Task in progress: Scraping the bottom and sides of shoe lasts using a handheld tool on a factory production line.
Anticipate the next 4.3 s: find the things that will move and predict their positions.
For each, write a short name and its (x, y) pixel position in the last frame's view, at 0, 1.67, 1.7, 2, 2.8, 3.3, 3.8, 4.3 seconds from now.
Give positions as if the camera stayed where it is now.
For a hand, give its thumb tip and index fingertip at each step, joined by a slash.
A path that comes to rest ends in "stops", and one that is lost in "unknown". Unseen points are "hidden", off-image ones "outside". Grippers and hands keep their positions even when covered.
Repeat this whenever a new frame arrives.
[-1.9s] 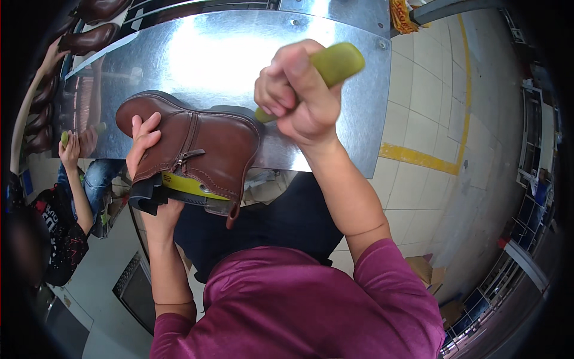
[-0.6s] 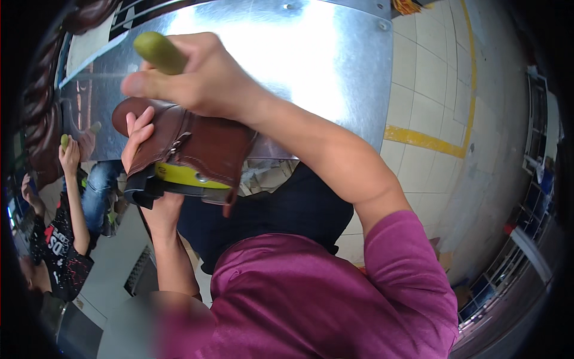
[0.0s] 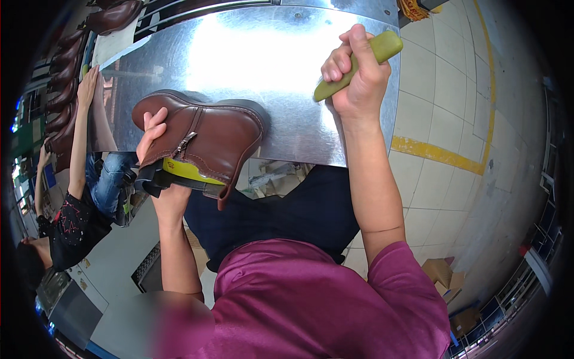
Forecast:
olive green scraping tool: (359, 66) (351, 66) (349, 65) (361, 67) (367, 72) (369, 71) (354, 63) (265, 61)
brown leather ankle boot: (203, 142) outside outside outside outside stops
brown leather ankle boot: (113, 18) (113, 18) (113, 18) (113, 18) (113, 18) (106, 26) (107, 136) (172, 174)
left hand: (197, 149)/(166, 123) outside outside outside (110, 20)/(94, 51) (83, 46)/(93, 33) (103, 164)/(114, 138) (185, 201)/(165, 185)
right hand: (362, 29)/(347, 41) (339, 41)/(337, 44) (335, 40)/(334, 43) (354, 39)/(351, 39) (361, 56)/(365, 50) (354, 56)/(360, 49) (338, 42)/(344, 38) (239, 44)/(247, 41)

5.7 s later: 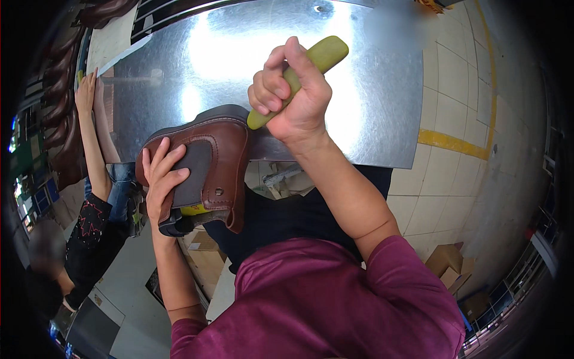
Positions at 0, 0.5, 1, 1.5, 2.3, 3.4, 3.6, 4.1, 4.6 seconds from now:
olive green scraping tool: (299, 81) (262, 69) (140, 117) (100, 172) (416, 121) (349, 106) (333, 84) (281, 68) (208, 80)
brown leather ankle boot: (202, 169) (206, 179) (231, 161) (244, 132) (184, 157) (229, 136) (215, 147) (193, 166) (202, 172)
left hand: (192, 188)/(187, 170) (200, 195)/(203, 189) (222, 209)/(220, 198) (230, 203)/(220, 198) (191, 161)/(146, 141) (103, 156)/(135, 110) (129, 148)/(135, 129) (125, 197)/(138, 165) (130, 193)/(147, 169)
right hand: (300, 41)/(277, 65) (231, 43)/(231, 68) (122, 135)/(140, 133) (97, 184)/(106, 177) (374, 71)/(369, 31) (341, 77)/(337, 70) (310, 62)/(307, 49) (244, 63)/(247, 48) (179, 90)/(192, 64)

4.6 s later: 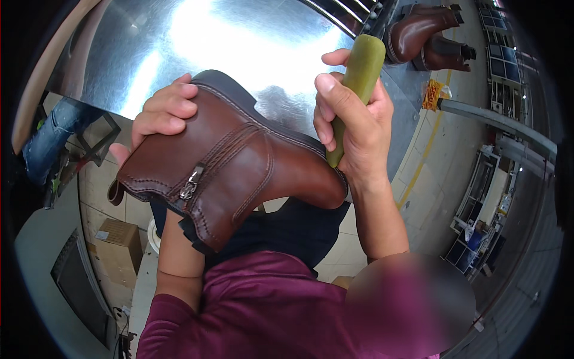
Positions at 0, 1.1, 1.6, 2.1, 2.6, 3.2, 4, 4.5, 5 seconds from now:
olive green scraping tool: (353, 97) (223, 16) (188, 3) (231, 11) (337, 75) (318, 135) (324, 113) (313, 98) (319, 44)
brown leather ankle boot: (229, 162) (196, 167) (196, 162) (211, 166) (223, 159) (262, 139) (196, 172) (201, 174) (214, 166)
left hand: (110, 151)/(177, 127) (120, 147)/(192, 133) (127, 143)/(202, 132) (121, 145)/(189, 139) (121, 125)/(185, 121) (287, 157)/(243, 100) (165, 180)/(160, 141) (193, 186)/(192, 171) (220, 196)/(211, 173)
right hand: (326, 79)/(326, 61) (176, 14)/outside (145, 2)/(162, 6) (199, 1)/(198, 47) (310, 58)/(303, 86) (301, 134)/(291, 137) (324, 77)/(320, 55) (307, 51)/(305, 46) (301, 6)/(306, 8)

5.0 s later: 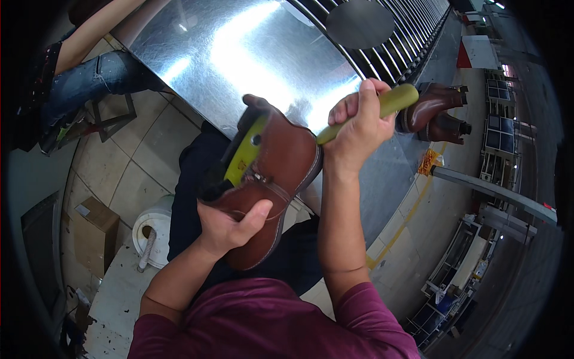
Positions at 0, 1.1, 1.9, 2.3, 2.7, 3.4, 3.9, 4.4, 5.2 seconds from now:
olive green scraping tool: (370, 112) (383, 162) (356, 177) (366, 181) (367, 174) (368, 168) (383, 181) (372, 175) (372, 168)
brown leather ankle boot: (267, 178) (320, 201) (307, 197) (307, 198) (310, 194) (294, 195) (301, 200) (314, 202) (310, 203)
left hand: (266, 203)/(261, 183) (309, 210)/(303, 172) (298, 202)/(291, 165) (298, 201)/(290, 165) (299, 212)/(294, 181) (285, 193)/(269, 142) (292, 213)/(281, 177) (302, 207)/(299, 177) (301, 203)/(292, 180)
right hand: (368, 83)/(368, 83) (387, 141)/(370, 148) (361, 161)/(347, 161) (377, 165)/(366, 158) (370, 155)/(357, 154) (385, 154)/(375, 137) (398, 164)/(383, 164) (378, 156)/(366, 158) (361, 172)/(377, 164)

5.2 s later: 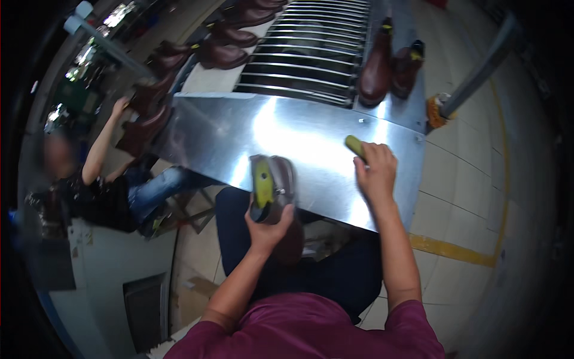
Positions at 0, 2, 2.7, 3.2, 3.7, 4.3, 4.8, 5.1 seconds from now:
olive green scraping tool: (361, 150) (343, 188) (337, 186) (341, 187) (337, 179) (328, 163) (296, 156) (293, 152)
brown leather ankle boot: (278, 202) (395, 109) stops
brown leather ankle boot: (222, 56) (222, 56) (232, 66) (203, 78) (201, 178) (232, 208) (235, 209) (238, 201)
left hand: (286, 208)/(271, 194) (246, 97)/(244, 94) (222, 49)/(196, 68) (193, 68)/(197, 66) (186, 187)/(201, 172) (232, 235)/(212, 204) (237, 233)/(221, 197) (239, 226)/(229, 193)
right hand: (354, 160)/(360, 143) (345, 184)/(341, 168) (328, 182)/(337, 165) (335, 181)/(343, 168) (339, 179)/(336, 163) (309, 160)/(305, 150) (285, 137)/(279, 143) (280, 141)/(279, 148)

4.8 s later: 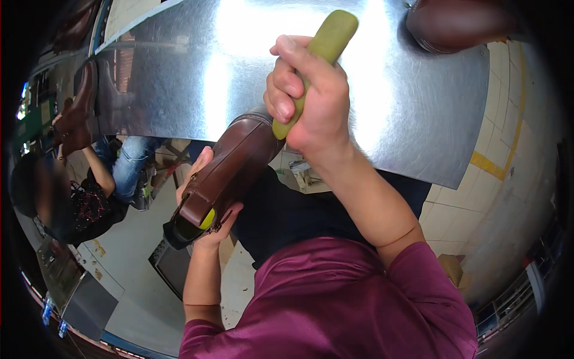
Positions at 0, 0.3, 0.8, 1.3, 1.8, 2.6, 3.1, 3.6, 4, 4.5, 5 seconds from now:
olive green scraping tool: (315, 72) (310, 67) (405, 88) (343, 54) (194, 67) (121, 134) hidden (459, 128) (410, 148) (416, 109) (377, 84)
brown leather ankle boot: (229, 172) (228, 170) (261, 161) (251, 168) (223, 165) (235, 148) (248, 116) (208, 113) (242, 114) (216, 114) (224, 115)
left hand: (243, 204)/(203, 154) (243, 197)/(212, 153) (241, 174)/(223, 142) (225, 176)/(231, 167) (263, 186)/(261, 169) (276, 185)/(271, 180) (314, 134)/(302, 94) (249, 106)/(217, 81) (124, 101)/(136, 69) (93, 161)/(129, 98) (102, 157)/(148, 92)
right hand: (288, 40)/(276, 53) (280, 50)/(280, 61) (410, 47)/(377, 58) (311, 27)/(304, 52) (157, 89)/(186, 86) (119, 149)/(131, 142) unknown

